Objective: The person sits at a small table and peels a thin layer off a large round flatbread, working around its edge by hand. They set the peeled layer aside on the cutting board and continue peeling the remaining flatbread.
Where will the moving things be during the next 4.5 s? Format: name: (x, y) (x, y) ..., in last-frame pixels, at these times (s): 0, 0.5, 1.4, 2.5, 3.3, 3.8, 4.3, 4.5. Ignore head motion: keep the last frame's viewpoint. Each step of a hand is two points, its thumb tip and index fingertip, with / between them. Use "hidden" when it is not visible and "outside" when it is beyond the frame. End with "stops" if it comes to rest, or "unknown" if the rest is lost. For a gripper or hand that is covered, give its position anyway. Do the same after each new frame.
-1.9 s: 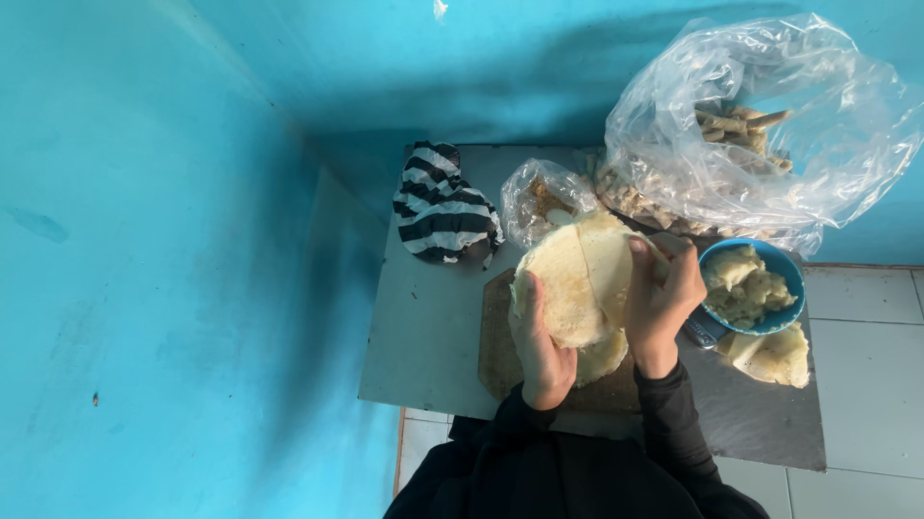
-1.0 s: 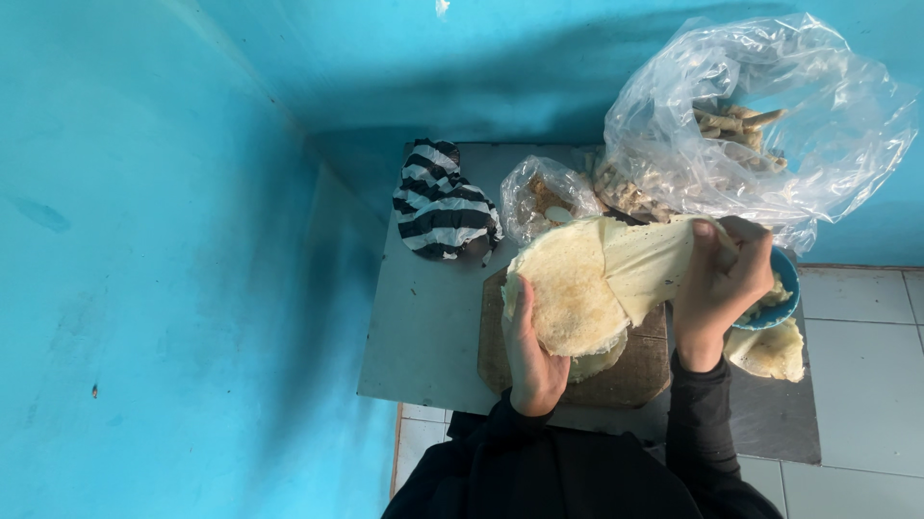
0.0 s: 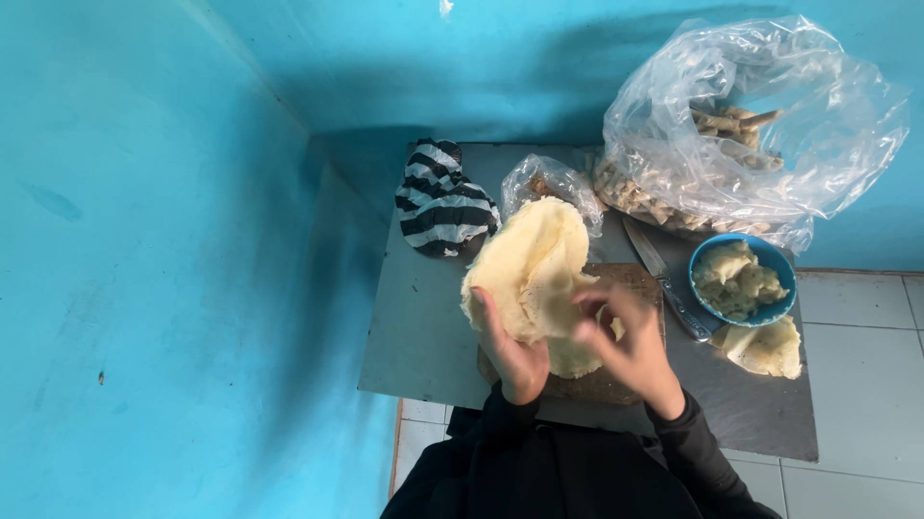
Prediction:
stack of round flatbread layers: (523, 265) (613, 280) (702, 198) (571, 222) (495, 272) (543, 259) (535, 233) (526, 233)
thin round flatbread layer: (559, 293) (707, 216) outside (851, 129) (616, 303) (651, 291) (667, 247) (663, 244)
left hand: (475, 302)/(492, 269) (544, 332)/(591, 307) (671, 201)/(680, 188) (539, 248)/(530, 226) (462, 304)/(456, 274) (498, 282)/(503, 253) (494, 256)/(493, 234) (488, 258)/(485, 236)
right hand: (571, 322)/(574, 301) (624, 253)/(625, 219) (746, 174)/(750, 177) (703, 184)/(711, 176) (593, 329)/(569, 315) (630, 347)/(615, 325) (655, 328)/(630, 308) (640, 329)/(627, 306)

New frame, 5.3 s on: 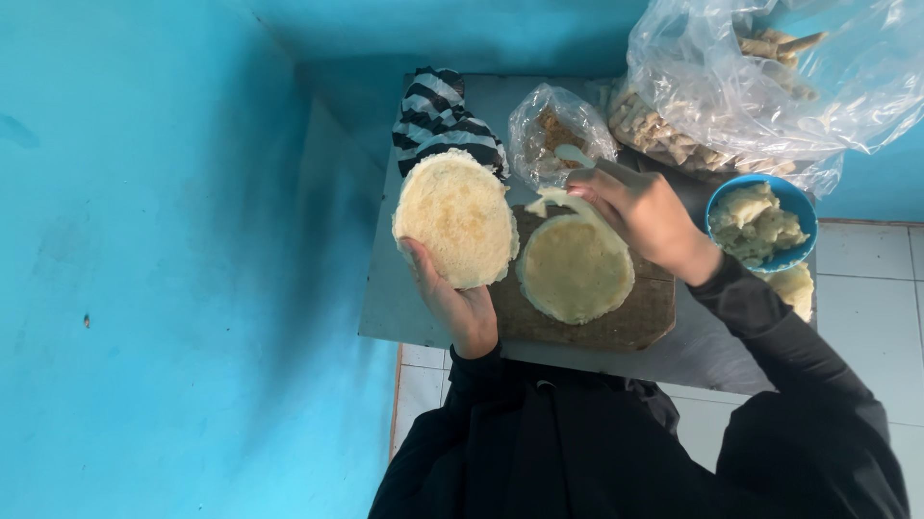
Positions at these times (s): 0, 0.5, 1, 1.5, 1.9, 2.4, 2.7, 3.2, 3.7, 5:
stack of round flatbread layers: (455, 219) (405, 251) (434, 237) (496, 203) (573, 181) (598, 150) (575, 178) (591, 194) (567, 196) (579, 159)
thin round flatbread layer: (575, 211) (551, 316) (567, 280) (607, 298) stops
left hand: (401, 249)/(410, 216) (350, 290)/(359, 251) (381, 269)/(392, 232) (438, 224)/(454, 194) (494, 192)/(522, 161) (483, 218)/(559, 152) (484, 235)/(549, 175) (516, 261)/(582, 223) (518, 270)/(566, 232) (558, 239)/(580, 206)
right hand: (578, 203)/(577, 184) (551, 293)/(547, 278) (586, 241)/(590, 229) (593, 236)/(585, 219) (662, 169)/(628, 174) (675, 164)/(658, 142) (635, 219)/(671, 160) (587, 303)/(597, 278) (586, 288)/(593, 273) (574, 232)/(577, 210)

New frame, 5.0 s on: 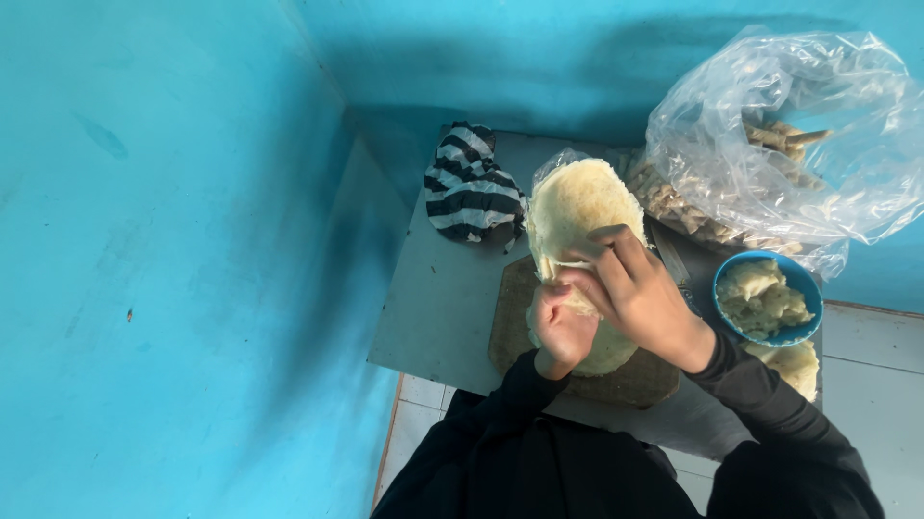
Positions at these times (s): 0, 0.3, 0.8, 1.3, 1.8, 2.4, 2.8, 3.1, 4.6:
stack of round flatbread layers: (585, 221) (595, 216) (569, 208) (566, 205) (587, 225) (615, 228) (619, 249) (629, 254) (617, 245)
thin round flatbread layer: (573, 283) (571, 266) (554, 248) (553, 243) (578, 260) (606, 258) (624, 268) (620, 276) (613, 268)
left hand: (561, 287)/(583, 261) (555, 285)/(577, 241) (525, 240)/(552, 213) (513, 243)/(543, 206) (560, 259)/(578, 226) (563, 237)/(569, 206) (595, 254)/(594, 209) (601, 237)/(622, 219) (590, 230)/(603, 210)
right hand: (574, 282)/(578, 263) (576, 245)/(589, 233) (564, 226)/(574, 208) (567, 215)/(579, 206) (571, 231)/(599, 208) (627, 224)/(645, 219) (646, 219)/(663, 208) (646, 238)/(660, 227) (640, 216)/(656, 216)

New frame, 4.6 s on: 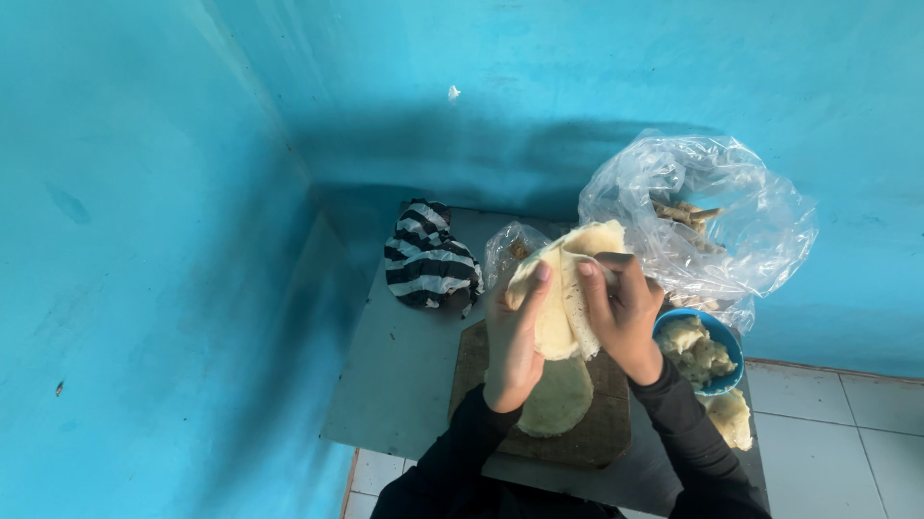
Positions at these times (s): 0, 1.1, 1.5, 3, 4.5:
stack of round flatbread layers: (567, 284) (573, 294) (570, 297) (561, 322) (550, 305)
thin round flatbread layer: (566, 307) (578, 320) (576, 323) (565, 340) (582, 286)
left hand: (544, 270)/(553, 256) (562, 333)/(556, 290) (536, 305)/(566, 286) (534, 320)/(538, 290) (492, 306)/(516, 280)
right hand: (584, 261)/(596, 261) (562, 289)/(587, 267) (574, 286)/(587, 279) (562, 306)/(581, 296) (607, 248)/(620, 250)

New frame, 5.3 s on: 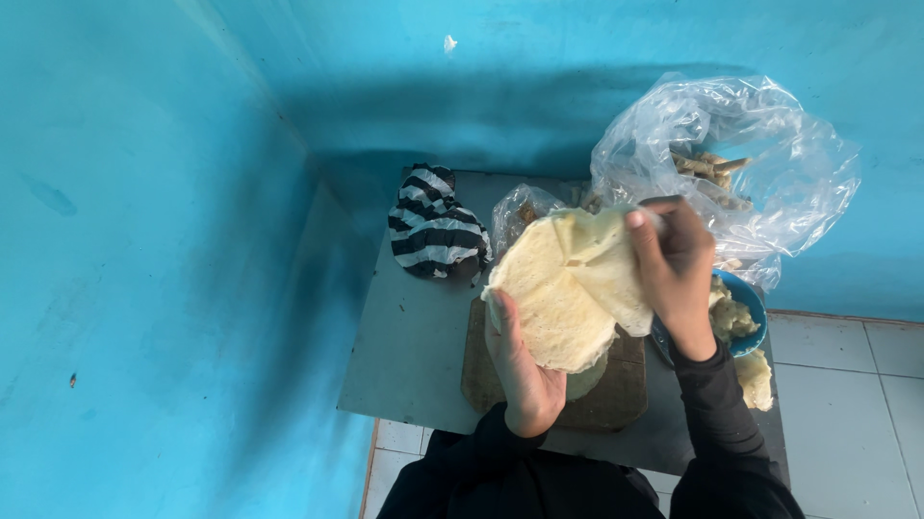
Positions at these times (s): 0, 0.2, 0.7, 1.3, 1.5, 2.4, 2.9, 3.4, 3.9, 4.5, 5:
stack of round flatbread layers: (554, 294) (554, 290) (565, 290) (545, 266) (557, 257) (591, 302) (521, 310) (458, 345) (408, 352) (454, 318) (491, 283)
thin round flatbread layer: (609, 265) (599, 265) (584, 242) (567, 237) (587, 231) (662, 229) (642, 246) (576, 280) (541, 390) (552, 359) (544, 374)
left hand: (493, 299)/(519, 267) (490, 298)/(515, 264) (535, 301)/(535, 272) (539, 285)/(536, 254) (564, 297)/(552, 260) (566, 336)/(567, 328) (507, 342)/(510, 327) (446, 380)/(437, 343) (401, 395)/(375, 357) (444, 353)/(421, 318) (483, 323)/(475, 296)
right hand: (633, 216)/(635, 221) (602, 250)/(615, 230) (561, 214)/(565, 189) (590, 287)/(603, 246) (604, 271)/(594, 252) (696, 194)/(711, 194) (619, 214)/(637, 203) (605, 253)/(605, 252) (534, 353)/(529, 337) (559, 324)/(562, 315) (589, 381)/(550, 339)

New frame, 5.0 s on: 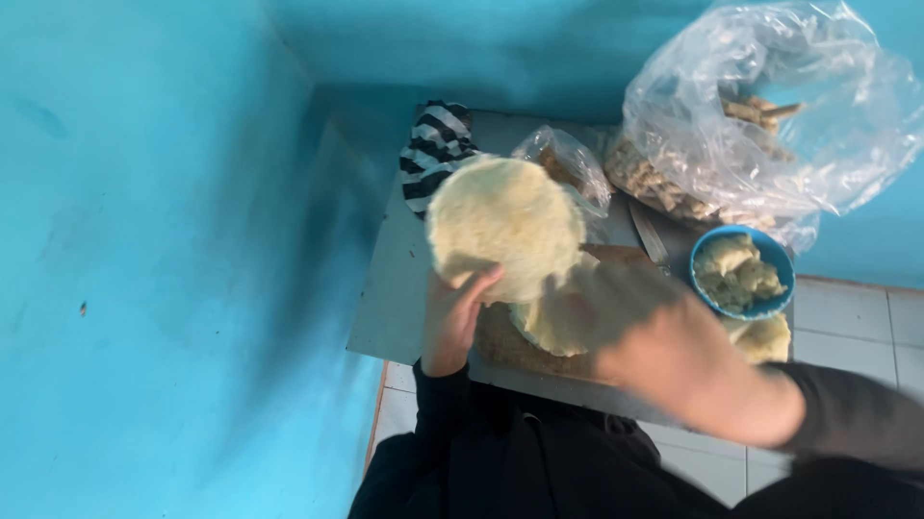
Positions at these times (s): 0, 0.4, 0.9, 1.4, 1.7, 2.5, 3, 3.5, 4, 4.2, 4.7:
stack of round flatbread layers: (504, 229) (582, 222) (590, 226) (576, 230) (564, 225) (535, 215) (536, 208) (537, 216) (543, 231) (550, 248) (535, 278)
thin round flatbread layer: hidden hidden hidden hidden hidden hidden (520, 230) (557, 188) (560, 188) (574, 192) (655, 142)
left hand: (493, 272)/(486, 242) (591, 292)/(580, 258) (566, 270)/(572, 260) (529, 267)/(545, 236) (494, 255)/(536, 231) (502, 260)/(532, 238) (524, 249)/(529, 217) (515, 247)/(518, 227) (514, 261)/(514, 228) (509, 263)/(515, 232) (492, 286)/(505, 267)
right hand: (606, 340)/(567, 292) (548, 333)/(491, 282) (601, 337)/(571, 287) (631, 262)/(596, 237) (551, 310)/(559, 263) (546, 288)/(556, 237) (540, 274)/(554, 234) (601, 184)/(610, 177) (592, 176)/(606, 175) (595, 154)/(611, 152) (686, 69)/(708, 73)

